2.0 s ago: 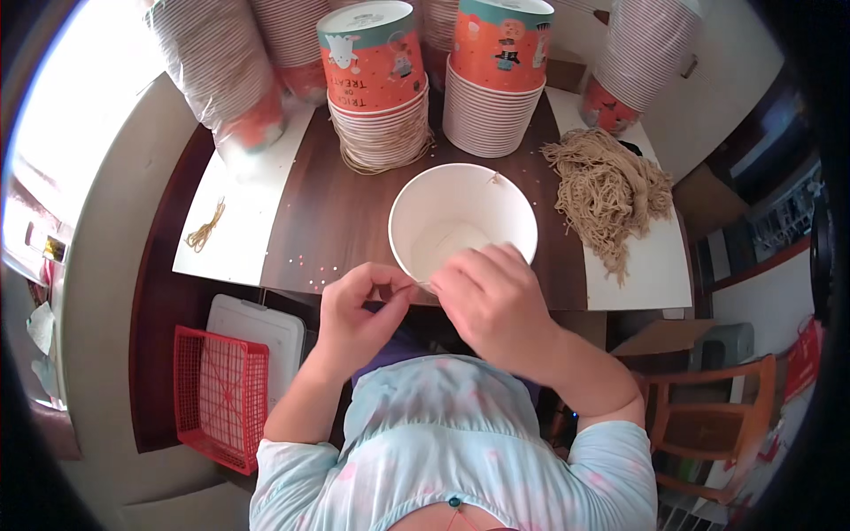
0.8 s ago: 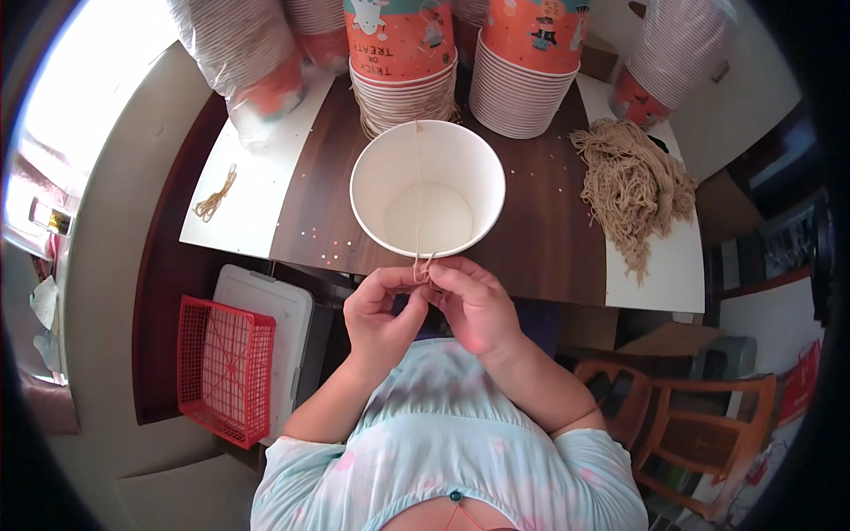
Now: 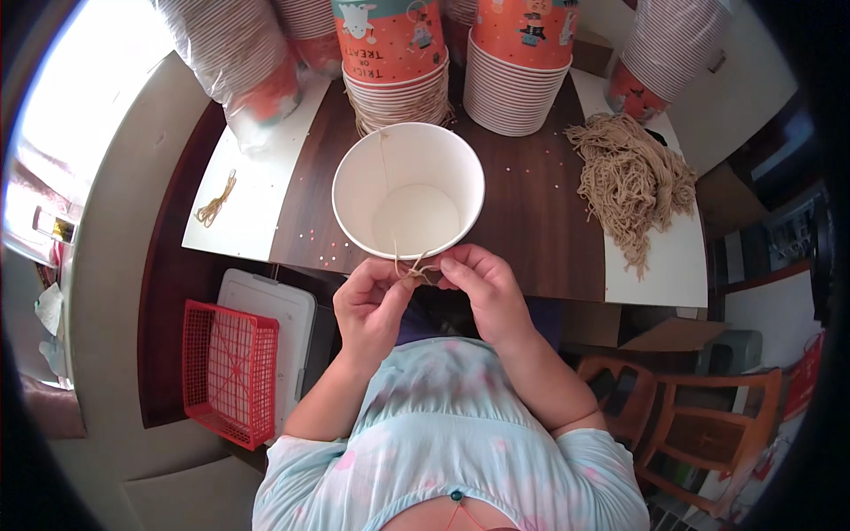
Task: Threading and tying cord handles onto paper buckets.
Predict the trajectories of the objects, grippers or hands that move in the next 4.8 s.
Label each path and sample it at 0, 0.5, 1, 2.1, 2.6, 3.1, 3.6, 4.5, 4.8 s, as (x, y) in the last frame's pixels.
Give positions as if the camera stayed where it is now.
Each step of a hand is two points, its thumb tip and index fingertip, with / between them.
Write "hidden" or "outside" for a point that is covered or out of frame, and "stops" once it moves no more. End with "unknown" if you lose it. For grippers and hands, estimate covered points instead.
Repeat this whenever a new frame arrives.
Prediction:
left hand: (407, 281)/(406, 276) (409, 276)/(409, 275) (412, 279)/(409, 277) (406, 268)/(411, 263) (413, 265)/(416, 263) (411, 267)/(413, 271) (412, 275)/(407, 262) (413, 281)/(407, 273) (409, 286)/(406, 271)
right hand: (447, 260)/(435, 257) (433, 286)/(441, 271) (425, 274)/(422, 265) (435, 260)/(426, 262) (430, 264)/(426, 267) (431, 262)/(421, 256) (431, 258)/(423, 259) (431, 265)/(421, 267) (429, 265)/(419, 266)

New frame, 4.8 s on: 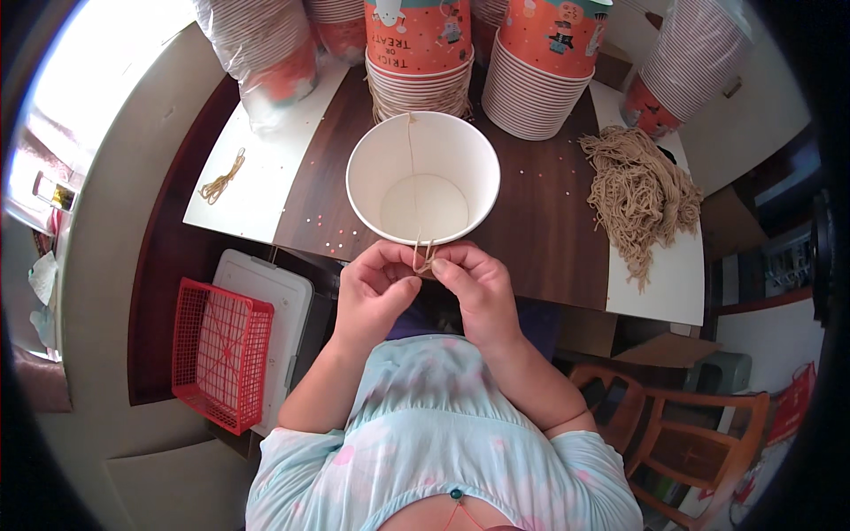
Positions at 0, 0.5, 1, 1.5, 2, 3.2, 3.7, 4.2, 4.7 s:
orange and teal paper bucket: (424, 178) (418, 179) (404, 183) (407, 187) (407, 194) (435, 121) outside (415, 16) (418, 13)
tan twine cord: (422, 262) (419, 257) (417, 262) (411, 260) (392, 262) hidden hidden hidden hidden
left hand: (418, 279)/(416, 264) (416, 274)/(417, 267) (414, 271)/(414, 268) (407, 279)/(402, 276) (351, 260)/(355, 266) (382, 179)/(351, 203) outside (411, 163)/(408, 162) (453, 417)/(480, 374)
right hand: (440, 259)/(429, 260) (435, 255)/(422, 258) (440, 248)/(440, 249) (411, 281)/(413, 264) (430, 265)/(441, 261) (431, 247)/(411, 204) outside (430, 19)/outside outside

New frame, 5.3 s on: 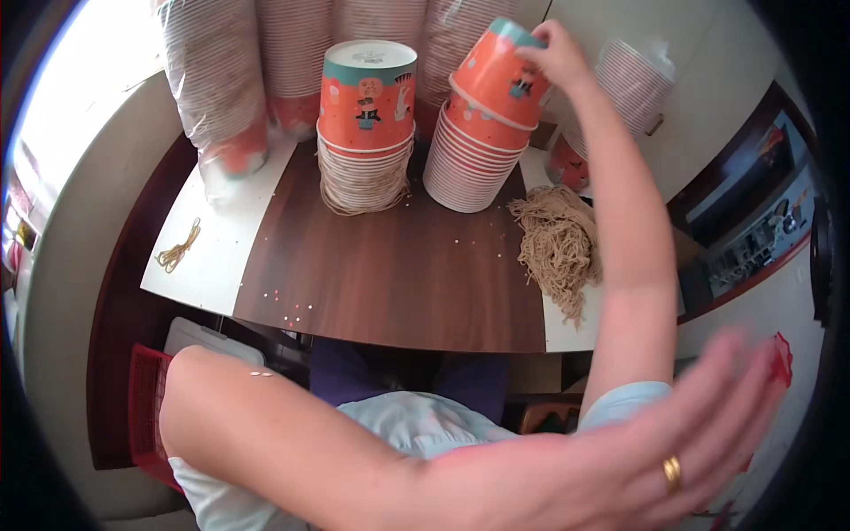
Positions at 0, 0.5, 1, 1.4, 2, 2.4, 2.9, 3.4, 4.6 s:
orange and teal paper bucket: (502, 74) (467, 202) (419, 257) (433, 260) stops
tan twine cord: hidden hidden hidden hidden hidden (592, 192) (552, 236) (530, 264) (468, 334)
left hand: (619, 398)/(724, 409) (456, 305)/(464, 260) (413, 321)/(416, 305) (500, 232)/(500, 213) (534, 250)/(531, 237) (542, 204)/(541, 183) (546, 164)/(543, 148) (522, 269)/(517, 262) (465, 305)/(464, 317)
right hand: (514, 46)/(526, 38) (538, 232)/(521, 214) (562, 265)/(562, 254) (592, 183)/(592, 186) (562, 243)/(563, 237) (600, 178)/(601, 180) (620, 164)/(613, 167) (562, 237)/(554, 240) (481, 311)/(483, 304)

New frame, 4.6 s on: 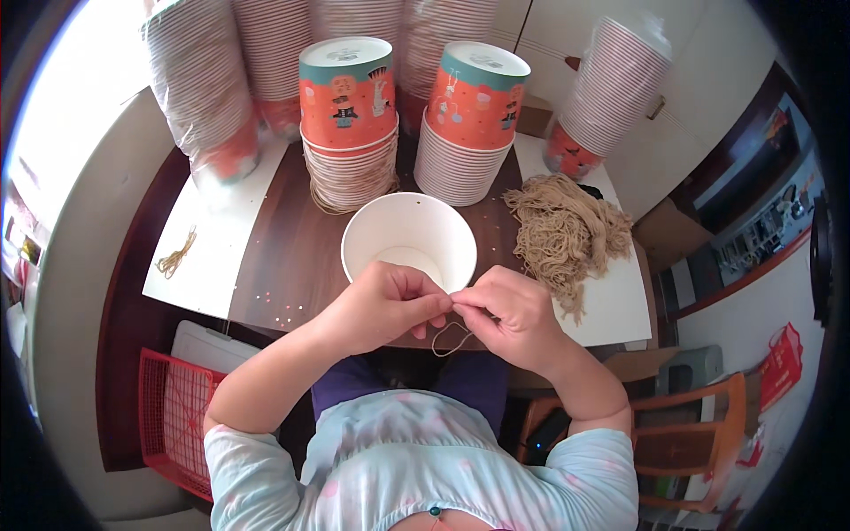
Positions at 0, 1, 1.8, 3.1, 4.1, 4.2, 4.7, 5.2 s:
orange and teal paper bucket: (409, 252) (450, 285) (448, 292) (443, 251) (428, 256) stops
tan twine cord: (449, 332) (491, 235) (488, 253) (393, 299) (411, 323) (410, 324) (407, 328) (400, 325)
left hand: (445, 303)/(446, 315) (393, 263)/(393, 247) (385, 264)/(393, 259) (356, 301)/(366, 301) (394, 321)/(404, 321) (393, 319)/(403, 320) (385, 319)/(395, 320) (386, 327)/(397, 328)
right hand: (462, 308)/(463, 301) (419, 253)/(424, 252) (403, 264)/(405, 266) (436, 314)/(440, 314) (399, 363)/(404, 356) (395, 364)/(399, 356) (409, 371)/(418, 364) (410, 343)/(412, 327)

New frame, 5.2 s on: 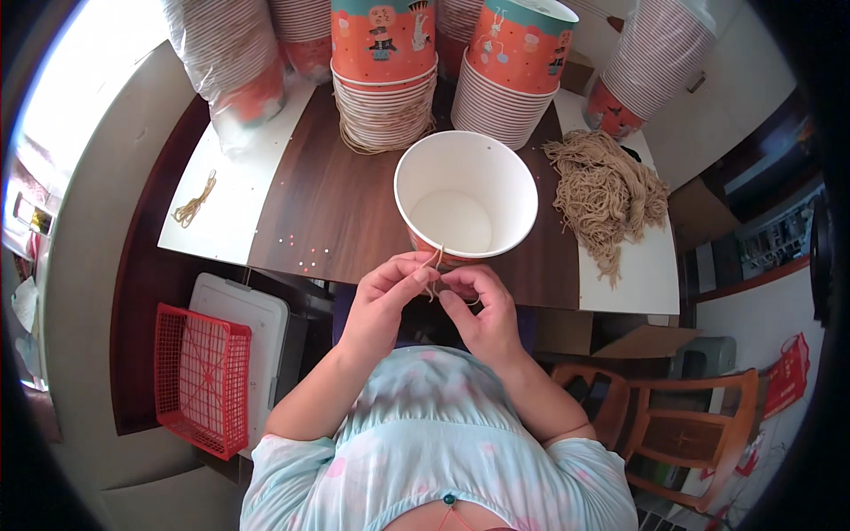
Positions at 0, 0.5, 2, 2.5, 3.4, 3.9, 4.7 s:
orange and teal paper bucket: (465, 196) (470, 192) (458, 209) (446, 224) (439, 218) (428, 206) (428, 206)
tan twine cord: (434, 272) (457, 269) (433, 267) (392, 252) (384, 266) (385, 260) (372, 261)
left hand: (420, 273)/(432, 275) (424, 269)/(433, 269) (414, 264)/(409, 254) (383, 257)/(383, 245) (378, 270)/(375, 270) (375, 255)/(383, 255) (363, 267)/(361, 260)
right hand: (444, 292)/(447, 275) (445, 306)/(445, 299) (446, 257)/(435, 246) (403, 249)/(398, 241) (398, 267)/(394, 254) (404, 262)/(400, 255) (394, 280)/(389, 269)

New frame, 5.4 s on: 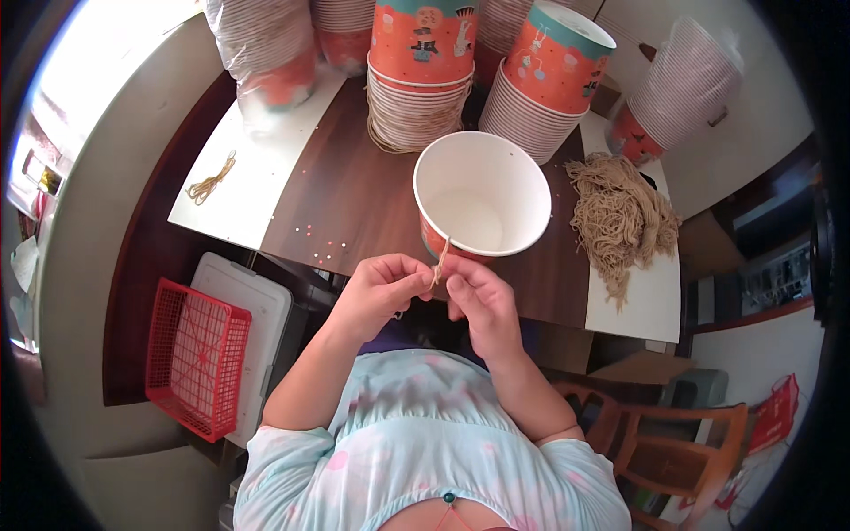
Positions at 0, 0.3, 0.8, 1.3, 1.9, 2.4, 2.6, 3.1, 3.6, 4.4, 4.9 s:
orange and teal paper bucket: (481, 195) (482, 194) (473, 194) (472, 196) (471, 205) (471, 218) (516, 220) (521, 225) stops
tan twine cord: (437, 271) (439, 266) (453, 267) (446, 270) (443, 310) (459, 312) (451, 269) (542, 250) (518, 241) (499, 208) (467, 215)
left hand: (428, 274)/(431, 278) (419, 261)/(422, 266) (449, 280)/(450, 268) (431, 274)/(430, 279) (436, 336)/(435, 333) (409, 342)/(416, 339) (339, 269)/(340, 278) (514, 191)/(514, 215) (506, 236)/(505, 252) (466, 202)/(475, 191) (446, 221)/(453, 205)
right hand: (451, 280)/(443, 267) (456, 264)/(449, 269) (456, 275)/(457, 276) (462, 269)/(466, 271) (445, 299)/(444, 286) (514, 277)/(518, 276) (569, 278)/(571, 271) (518, 206)/(501, 191) (527, 236)/(524, 170) (509, 209)/(509, 209) (486, 217)/(482, 216)

